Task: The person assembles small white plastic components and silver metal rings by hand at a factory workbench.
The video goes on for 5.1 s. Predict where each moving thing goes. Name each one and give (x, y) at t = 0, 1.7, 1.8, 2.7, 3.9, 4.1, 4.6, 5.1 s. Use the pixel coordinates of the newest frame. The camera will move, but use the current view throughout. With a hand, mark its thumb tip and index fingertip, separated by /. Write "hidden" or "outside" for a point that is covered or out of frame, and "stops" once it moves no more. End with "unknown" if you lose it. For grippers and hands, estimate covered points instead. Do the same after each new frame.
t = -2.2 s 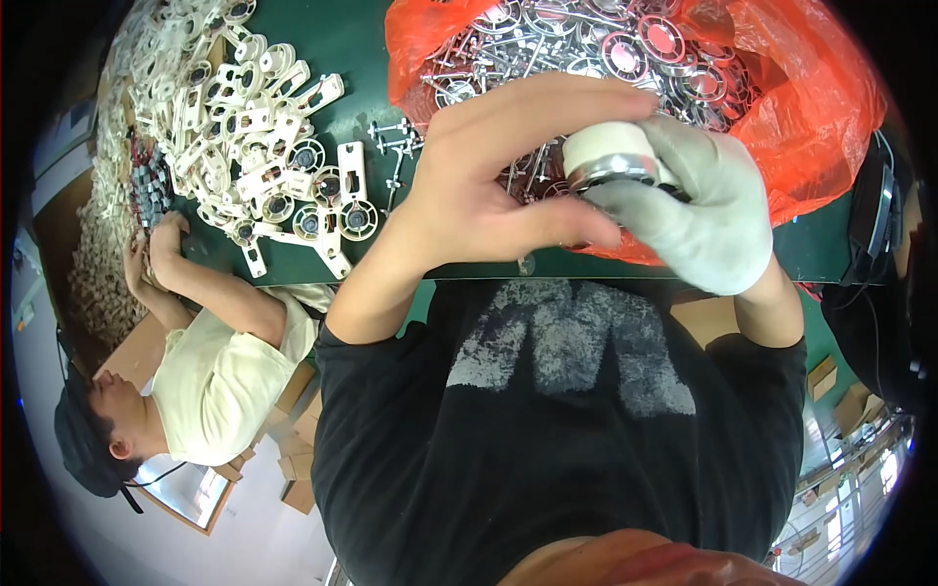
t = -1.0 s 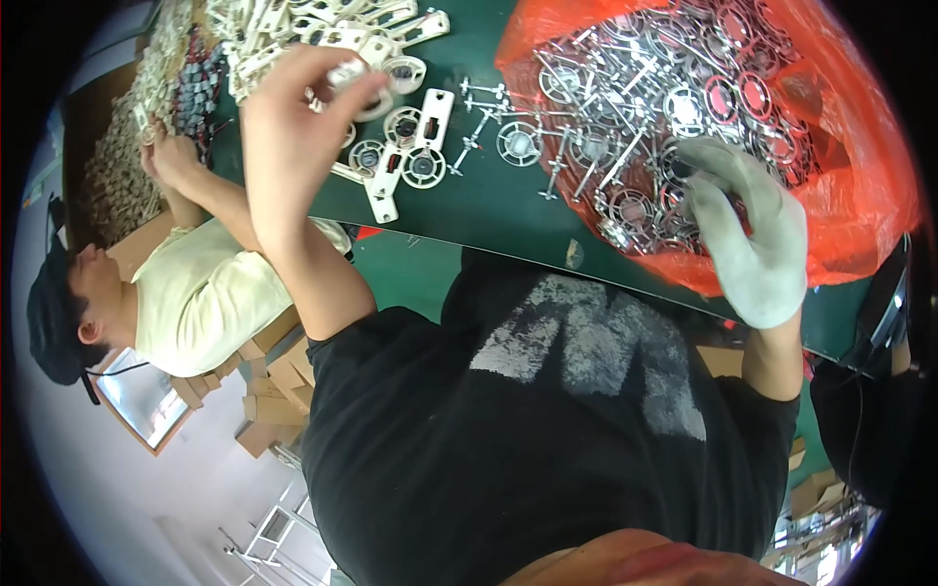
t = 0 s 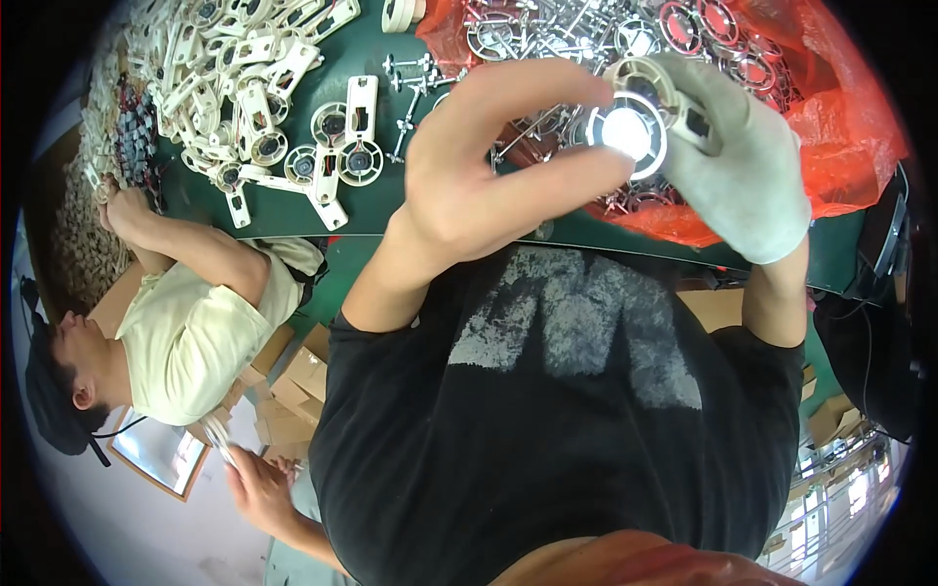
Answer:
white plastic fan housing: (667, 103) (655, 119) (655, 125) (431, 12) hidden hidden hidden hidden
silver ring grille: (627, 136) (622, 100) (622, 106) outside hidden hidden hidden hidden
white plastic fan housing: (361, 132) (361, 132) (361, 132) (361, 132) (425, 33) (643, 97) (748, 23) (757, 23)
left hand: (584, 161)/(615, 153) (625, 142)/(622, 76) (631, 142)/(621, 75) outside (429, 68)/(394, 9) (618, 116)/(666, 43) (685, 79)/outside (705, 54)/(700, 10)
right hand: (653, 123)/(643, 53) (652, 139)/(652, 74) (655, 139)/(655, 75) (617, 167)/(631, 85) (637, 126)/(636, 72) (661, 115)/(647, 42) (726, 33)/(735, 42) (737, 31)/(749, 58)

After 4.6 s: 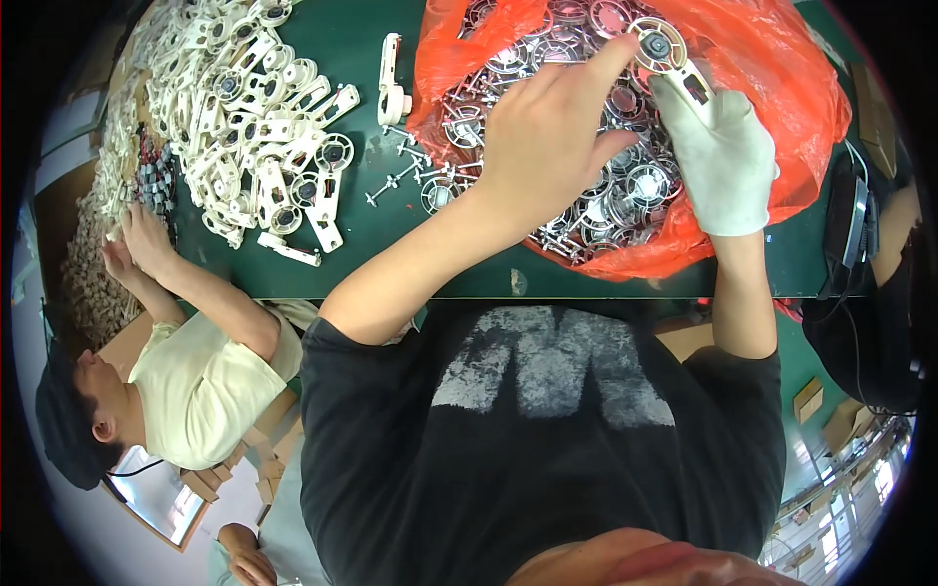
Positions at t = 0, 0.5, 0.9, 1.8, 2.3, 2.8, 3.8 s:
white plastic fan housing: (677, 70) (688, 67) (683, 77) (661, 158) (617, 155) hidden hidden
silver ring grille: hidden hidden (595, 77) (637, 164) (605, 171) hidden hidden
white plastic fan housing: (390, 82) (390, 82) (390, 82) (390, 82) (390, 82) (390, 82) (680, 91)
left hand: (627, 138)/(629, 43) (644, 110)/(634, 70) (605, 70)/(622, 33) (600, 165)/(663, 118) (636, 200)/(649, 144) (392, 8)/outside (560, 192)/(609, 167)
right hand: (655, 87)/(669, 92) (667, 82)/(685, 103) (658, 96)/(678, 93) (621, 185)/(615, 169) (586, 189)/(601, 144) (598, 166)/(597, 128) (654, 105)/(658, 78)

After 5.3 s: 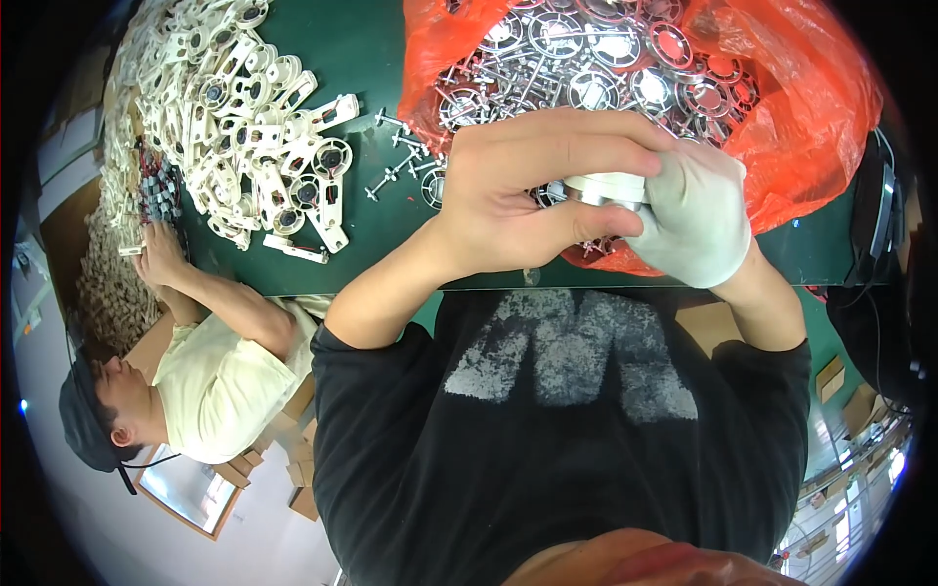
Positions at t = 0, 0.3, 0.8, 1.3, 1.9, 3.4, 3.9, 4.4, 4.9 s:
white plastic fan housing: (613, 185) (435, 36) hidden hidden hidden hidden hidden hidden hidden
silver ring grille: (604, 201) (357, 38) hidden hidden hidden hidden hidden hidden hidden
white plastic fan housing: (322, 117) (322, 117) (336, 115) (637, 101) (676, 65) (645, 170) (613, 147) hidden hidden
silver ring grille: hidden hidden hidden hidden (589, 92) (622, 181) (606, 164) hidden hidden
left hand: (634, 254)/(646, 158) outside/(365, 16) (350, 122)/(342, 89) (636, 212)/(677, 196) (580, 106)/(600, 76) (645, 239)/(629, 129) (636, 186)/(645, 125) outside (303, 159)/(293, 139)
right hand: (594, 193)/(603, 163) (597, 200)/(596, 136) (599, 176)/(594, 148) (672, 138)/(607, 104) (658, 92)/(642, 69) (614, 199)/(601, 205) (599, 190)/(610, 159) (621, 179)/(612, 135) (615, 189)/(604, 158)

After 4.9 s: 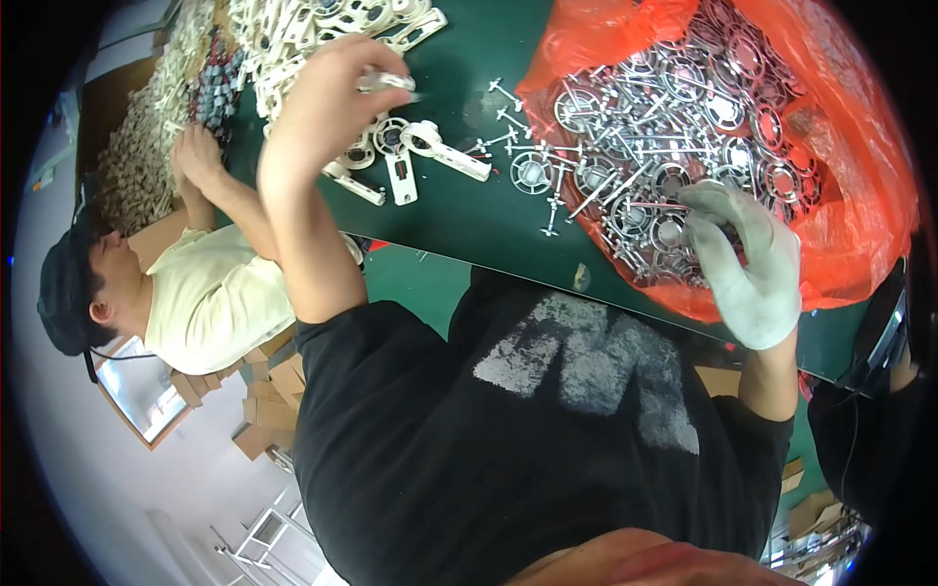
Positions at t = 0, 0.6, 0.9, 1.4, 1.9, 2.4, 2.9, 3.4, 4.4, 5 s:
white plastic fan housing: (381, 82) (766, 144) (821, 175) (791, 147) (758, 148) (722, 177) (720, 189) (728, 186) outside hidden
silver ring grille: hidden hidden hidden hidden (714, 151) (703, 151) (696, 164) (706, 162) outside hidden
left hand: (399, 93)/(398, 69) (713, 230)/(744, 211) (666, 255)/(697, 225) (688, 274)/(711, 244) (695, 146)/(703, 127) (696, 175)/(700, 106) (675, 188)/(717, 161) (686, 189)/(724, 138) outside (532, 57)/(537, 20)
right hand: (691, 226)/(690, 196) (772, 170)/(723, 154) (833, 188)/(802, 146) (768, 158)/(778, 128) (744, 161)/(765, 129) (701, 191)/(726, 150) (690, 195)/(720, 149) (699, 194)/(727, 151) (687, 204)/(706, 149) (690, 196)/(701, 155)

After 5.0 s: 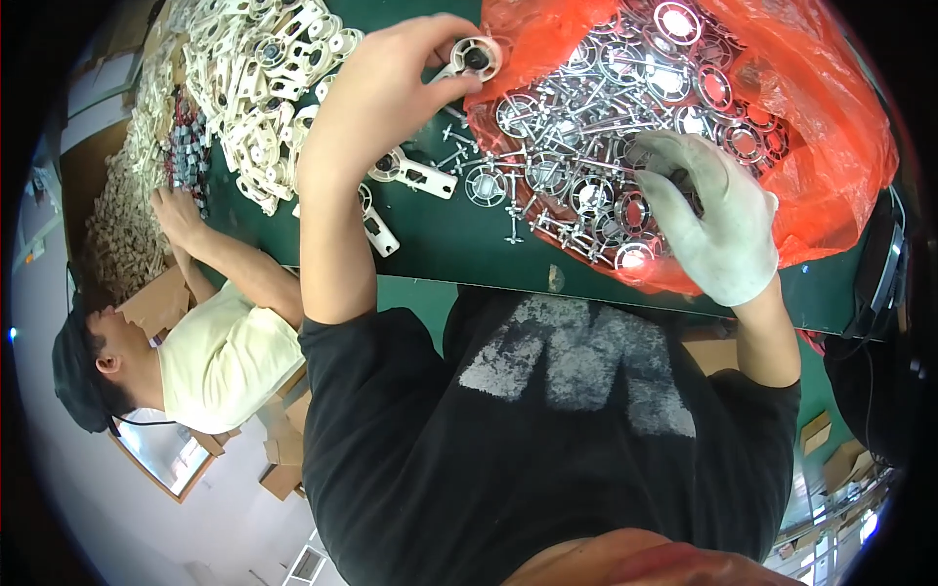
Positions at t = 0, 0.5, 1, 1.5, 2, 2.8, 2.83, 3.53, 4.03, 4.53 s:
white plastic fan housing: hidden hidden hidden hidden (713, 241) (692, 141) (692, 144) (683, 190) (654, 216) hidden
silver ring grille: hidden hidden hidden hidden hidden (624, 209) (624, 205) (665, 210) (645, 233) hidden
left hand: (466, 75)/(464, 37) (483, 54)/(495, 23) outside outside (661, 179)/(681, 161) (620, 253)/(631, 176) (622, 252)/(632, 171) (636, 206)/(663, 146) (664, 269)/(689, 199) outside
right hand: (644, 181)/(647, 138) (642, 167)/(642, 114) (644, 169)/(644, 121) (648, 176)/(648, 130) (659, 182)/(660, 119) (699, 141)/(712, 111) (702, 148)/(708, 114) (667, 243)/(665, 173) (634, 232)/(643, 196) (627, 215)/(630, 178)

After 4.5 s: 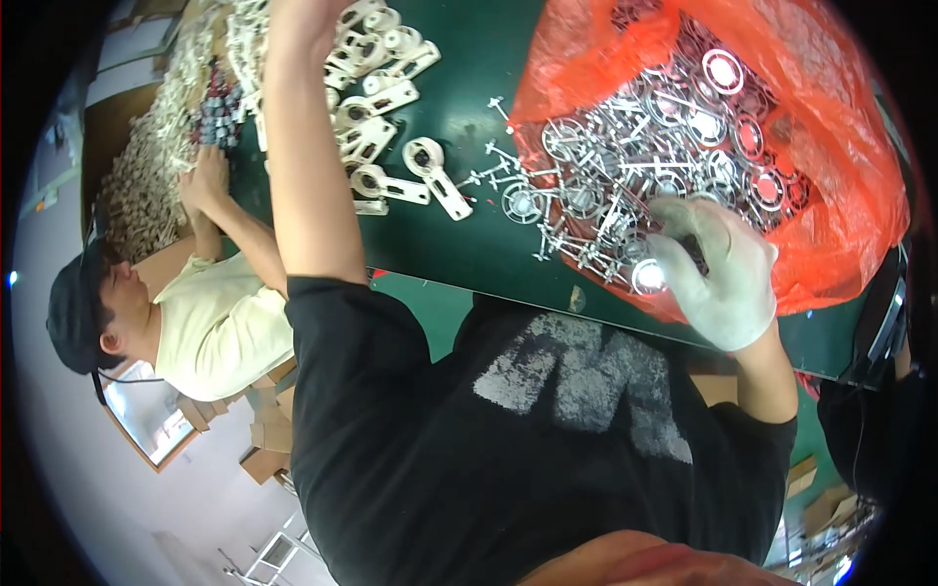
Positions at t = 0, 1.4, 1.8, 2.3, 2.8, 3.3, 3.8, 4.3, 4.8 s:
white plastic fan housing: hidden (807, 140) (737, 171) (718, 190) (730, 210) (623, 71) outside hidden hidden
silver ring grille: hidden hidden (718, 152) (692, 168) (711, 218) (585, 21) hidden hidden hidden
white plastic fan housing: hidden hidden hidden hidden hidden hidden hidden (700, 122) (761, 172)
left hand: outside (721, 104)/(705, 69) (699, 178)/(744, 123) (683, 194)/(725, 140) (689, 278)/(760, 227) outside outside (617, 128)/(658, 118) (622, 267)/(678, 258)
right hand: (653, 244)/(662, 209) (790, 141)/(806, 123) (725, 176)/(749, 150) (702, 189)/(724, 157) (679, 220)/(676, 199) (646, 226)/(665, 173) (664, 200)/(663, 169) (713, 170)/(749, 123) (717, 176)/(723, 140)

